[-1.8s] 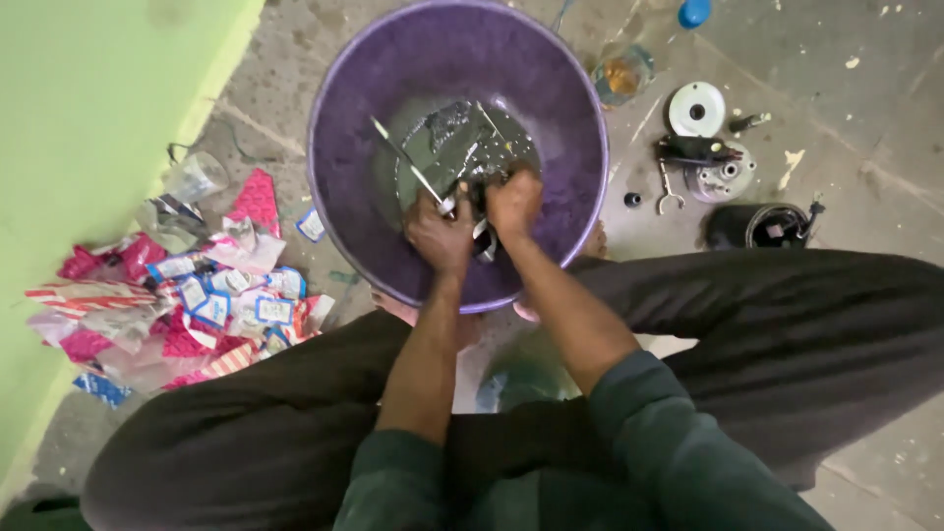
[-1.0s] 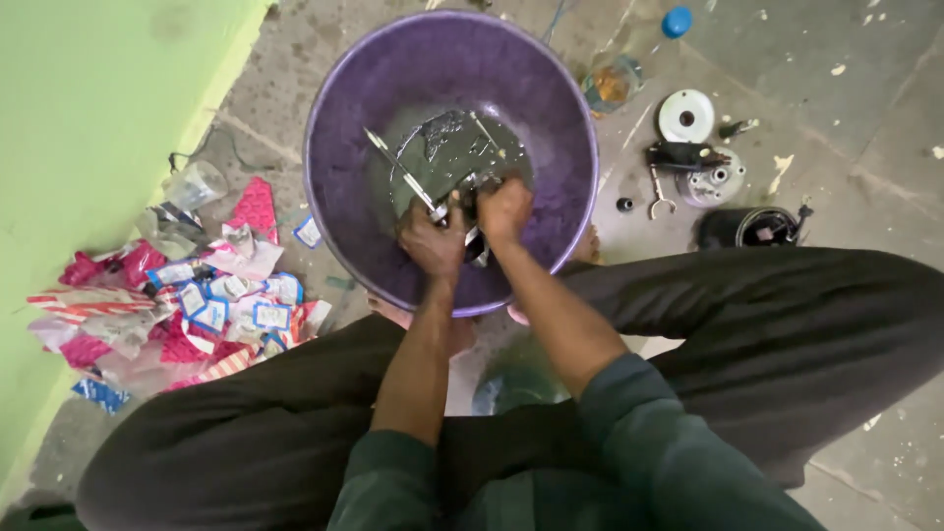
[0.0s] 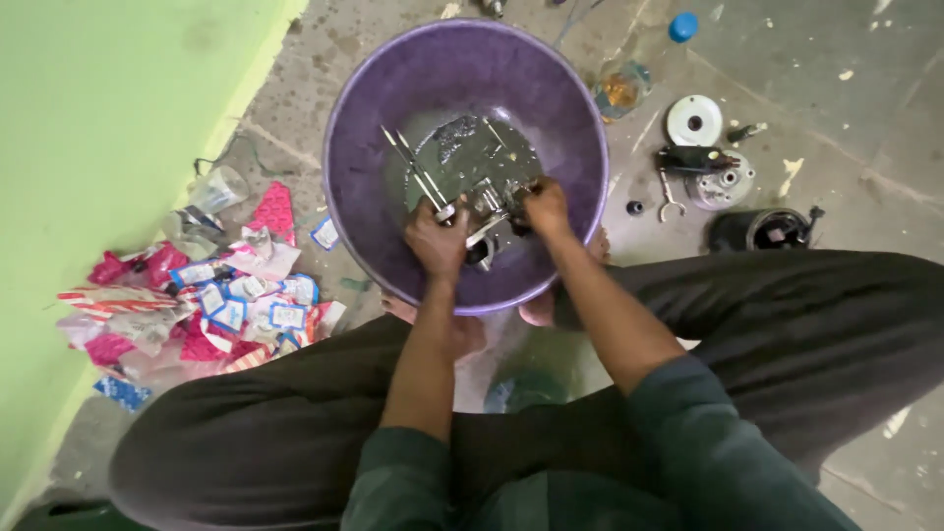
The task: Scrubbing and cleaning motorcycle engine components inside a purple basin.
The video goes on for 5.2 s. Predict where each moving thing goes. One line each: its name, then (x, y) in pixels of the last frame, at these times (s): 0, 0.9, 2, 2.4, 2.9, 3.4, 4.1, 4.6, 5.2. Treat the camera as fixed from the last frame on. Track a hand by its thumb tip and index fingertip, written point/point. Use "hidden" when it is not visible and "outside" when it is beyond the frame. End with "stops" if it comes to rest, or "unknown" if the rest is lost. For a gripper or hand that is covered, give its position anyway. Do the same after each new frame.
left hand: (464, 197)/(439, 207) (489, 198)/(462, 218) (490, 202)/(459, 191) (492, 196)/(436, 176) (505, 201)/(429, 176) (507, 199)/(434, 181) (506, 198)/(440, 184) (504, 202)/(433, 187) (501, 199)/(432, 181)
right hand: (521, 190)/(520, 188) (509, 206)/(507, 197) (519, 209)/(520, 198) (510, 205)/(517, 197) (514, 212)/(521, 211) (515, 220)/(515, 215) (511, 209)/(515, 205) (517, 220)/(512, 209) (531, 210)/(525, 193)

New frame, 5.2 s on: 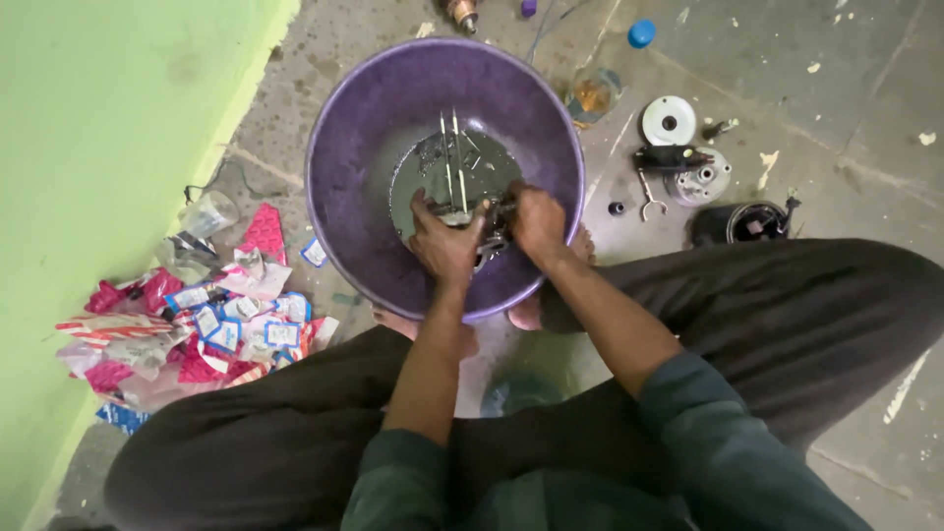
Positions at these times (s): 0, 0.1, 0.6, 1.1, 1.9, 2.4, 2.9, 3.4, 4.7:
metal motor housing with two long bolts: (475, 226) (471, 226) (453, 231) (453, 228) (459, 232) (458, 223) (458, 228) (464, 222) (456, 223)
small dark scrubbing rag: (504, 211) (499, 211) (484, 203) (477, 207) (481, 206) (501, 210) (509, 194) (505, 178) hidden
left hand: (486, 202)/(418, 189) (472, 198)/(408, 189) (444, 201)/(391, 198) (452, 195)/(386, 187) (454, 197)/(384, 206) (449, 195)/(383, 197) (433, 198)/(397, 188) (434, 199)/(418, 199) (418, 199)/(409, 180)
right hand: (517, 212)/(510, 196) (517, 220)/(510, 194) (472, 208)/(490, 193) (475, 209)/(478, 194) (483, 216)/(473, 204) (505, 218)/(504, 204) (504, 184)/(507, 179) (502, 164)/(509, 151) (513, 224)/(493, 215)

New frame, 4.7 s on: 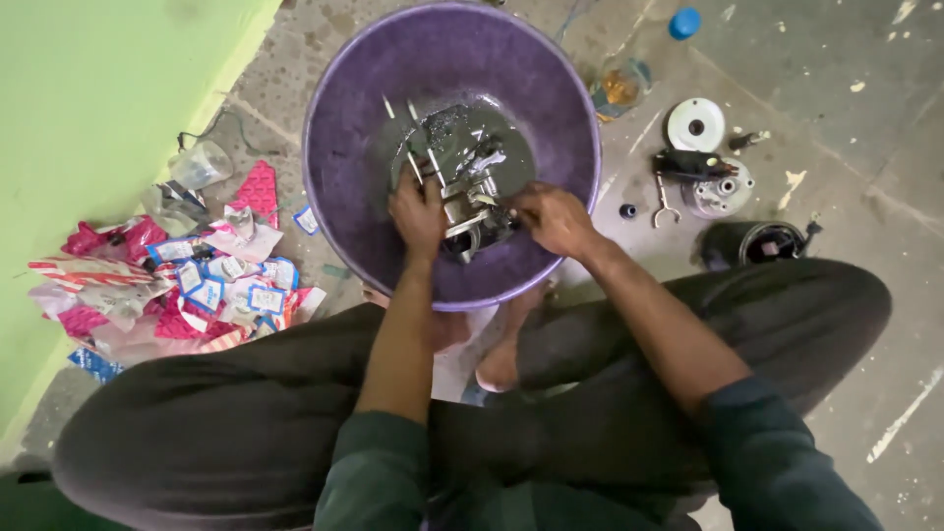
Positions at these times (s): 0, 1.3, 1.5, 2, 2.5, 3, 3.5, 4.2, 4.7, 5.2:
yellow-handled cleaning tool: (521, 211) (504, 202) (499, 198) (499, 199) (497, 199) (500, 203) (540, 184) (539, 174) (541, 210) (513, 209)
left hand: (429, 177)/(422, 157) (433, 176)/(434, 170) (433, 176)/(429, 169) (435, 180)/(434, 172) stops
right hand: (521, 215)/(502, 204) (513, 201)/(511, 193) (505, 199)/(507, 193) (509, 204)/(505, 190) (509, 199)/(502, 194) (518, 206)/(506, 198) (504, 204)/(488, 185) (511, 198)/(489, 191) (518, 207)/(501, 194) (500, 205)/(503, 200)

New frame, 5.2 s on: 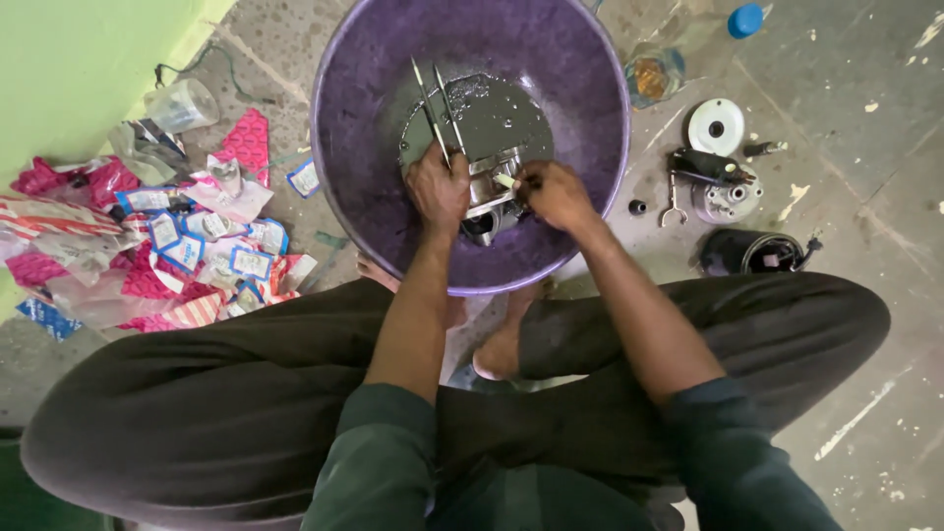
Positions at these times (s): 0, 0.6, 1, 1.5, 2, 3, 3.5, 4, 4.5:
yellow-handled cleaning tool: (529, 189) (538, 188) (535, 189) (527, 191) (522, 189) (523, 187) (529, 186) (541, 205) (535, 198)
right hand: (517, 184)/(519, 178) (530, 186)/(526, 171) (522, 186)/(521, 176) (515, 181)/(515, 176) (518, 181)/(522, 178) (518, 181)/(523, 176) (524, 180)/(526, 172) (523, 206)/(511, 179) (534, 198)/(517, 183)

